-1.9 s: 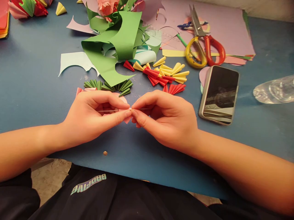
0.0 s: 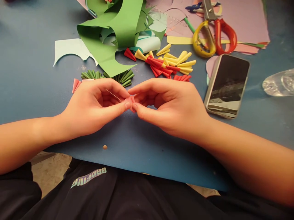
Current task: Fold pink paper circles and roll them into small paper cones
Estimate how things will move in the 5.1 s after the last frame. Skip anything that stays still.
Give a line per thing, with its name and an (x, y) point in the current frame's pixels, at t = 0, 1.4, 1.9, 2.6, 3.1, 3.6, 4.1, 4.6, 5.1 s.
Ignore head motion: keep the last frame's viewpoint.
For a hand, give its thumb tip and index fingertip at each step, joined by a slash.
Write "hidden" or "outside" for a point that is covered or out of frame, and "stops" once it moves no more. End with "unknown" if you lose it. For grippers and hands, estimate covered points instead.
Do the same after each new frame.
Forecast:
small folded pink paper: (131, 103) (131, 102) (131, 106) (128, 113) (128, 121) (130, 113) (128, 110) (128, 107) (130, 98)
thin metal needle: (119, 100) (117, 102) (117, 108) (118, 119) (120, 127) (126, 114) (124, 116) (135, 119) (147, 122)
left hand: (136, 113)/(132, 103) (135, 107)/(128, 104) (130, 107)/(127, 108) (134, 108)/(124, 114) (129, 115)/(125, 120) (133, 105)/(124, 112) (130, 103)/(121, 111) (133, 95)/(125, 103) (131, 106)/(127, 97)
right hand: (126, 111)/(127, 100) (131, 101)/(134, 95) (134, 104)/(133, 100) (129, 108)/(139, 108) (134, 113)/(141, 120) (126, 106)/(133, 108) (128, 105)/(132, 112) (128, 103)/(131, 111) (127, 106)/(136, 110)

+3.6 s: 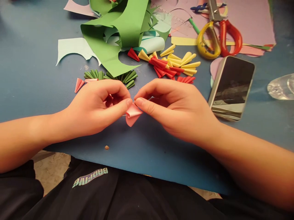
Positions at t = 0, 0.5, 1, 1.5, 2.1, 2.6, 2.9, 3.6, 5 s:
small folded pink paper: (133, 114) (131, 111) (132, 107) (133, 98) (133, 102) (134, 103) (135, 106) (136, 107) (138, 103)
thin metal needle: (129, 114) (128, 116) (138, 119) (151, 123) stops
left hand: (136, 106)/(127, 112) (133, 103)/(124, 111) (137, 95)/(128, 103) (135, 106)/(130, 97) (134, 107)/(128, 112) (134, 108)/(129, 112) (132, 109)/(131, 114) (131, 112)/(127, 120) (132, 108)/(134, 108)
right hand: (129, 107)/(136, 108) (131, 105)/(135, 112) (132, 103)/(134, 111) (130, 106)/(140, 110) (134, 104)/(133, 107) (134, 107)/(135, 106) (135, 106)/(138, 110) (133, 120)/(139, 114) (143, 107)/(144, 116)

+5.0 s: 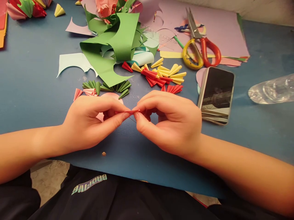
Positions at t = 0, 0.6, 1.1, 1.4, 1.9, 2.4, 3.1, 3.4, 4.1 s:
small folded pink paper: (132, 112) (132, 111) (131, 109) (129, 109) (130, 112) (130, 111) (130, 117) (131, 120) (132, 122)
left hand: (126, 116)/(128, 116) (129, 116)/(130, 115) (128, 115)/(130, 114) (129, 113)/(126, 113) (131, 116)/(129, 118) (129, 117)/(130, 118) (128, 121)/(133, 126) (129, 125)/(135, 130) (129, 124)/(132, 130)
right hand: (136, 115)/(137, 123) (136, 114)/(135, 122) (135, 113)/(128, 115) (133, 113)/(130, 118) (132, 115)/(132, 121) (132, 113)/(128, 115) (130, 118)/(134, 126) (129, 122)/(136, 129) (129, 120)/(132, 124)

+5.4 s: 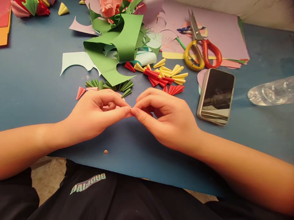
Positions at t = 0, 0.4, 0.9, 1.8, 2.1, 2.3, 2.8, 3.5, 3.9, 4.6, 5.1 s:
small folded pink paper: (131, 110) (128, 112) (128, 105) (129, 105) (129, 104) (128, 106) (131, 107) (131, 108) (131, 101) (124, 103) (126, 106)
right hand: (132, 111)/(135, 117) (132, 108)/(136, 113) (127, 110)/(132, 112) (128, 112)/(131, 113) (129, 112)/(130, 113) (131, 115)/(130, 116) (131, 114)/(134, 114) (131, 116)/(131, 115) (135, 110)/(124, 112) (137, 111)/(138, 115) (140, 108)/(140, 109)

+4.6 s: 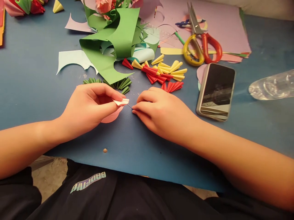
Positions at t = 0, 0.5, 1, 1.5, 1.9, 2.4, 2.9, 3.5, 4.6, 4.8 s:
small folded pink paper: (122, 102) (123, 105) (121, 108) (122, 114) (123, 116) (122, 116) (126, 119) (124, 119) (129, 121) (129, 121)
thin metal needle: (130, 108) (131, 110) (132, 114) (134, 120) (128, 122) (130, 119) (135, 118) (134, 121) (138, 126) (137, 126)
left hand: (125, 104)/(123, 101) (121, 112)/(123, 107) (129, 114)/(125, 103) (134, 123)/(117, 114) (139, 122)/(123, 115) (134, 121)/(130, 118) (133, 129)/(129, 119) (134, 127)/(122, 124) (138, 133)/(130, 132) (137, 131)/(129, 133)
right hand: (135, 110)/(137, 113) (138, 106)/(139, 108) (150, 113)/(151, 116) (143, 116)/(152, 105) (137, 115)/(145, 107) (136, 116)/(140, 110) (133, 119)/(133, 109) (129, 127)/(135, 106) (134, 131)/(134, 124) (134, 129)/(134, 128)

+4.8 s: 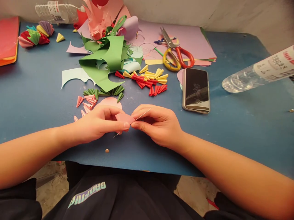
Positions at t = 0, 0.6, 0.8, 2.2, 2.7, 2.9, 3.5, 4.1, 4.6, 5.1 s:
thin metal needle: (132, 122) (132, 121) (131, 123) (136, 118) (138, 117) (139, 116) (141, 114) stops
left hand: (132, 127)/(127, 130) (132, 124)/(125, 131) (132, 126)/(126, 133) (132, 125)/(124, 131) (135, 135)/(127, 133) (134, 134)/(127, 131) (133, 132)/(128, 133) (134, 128)/(129, 128) (133, 126)/(126, 129) (134, 129)/(125, 131)

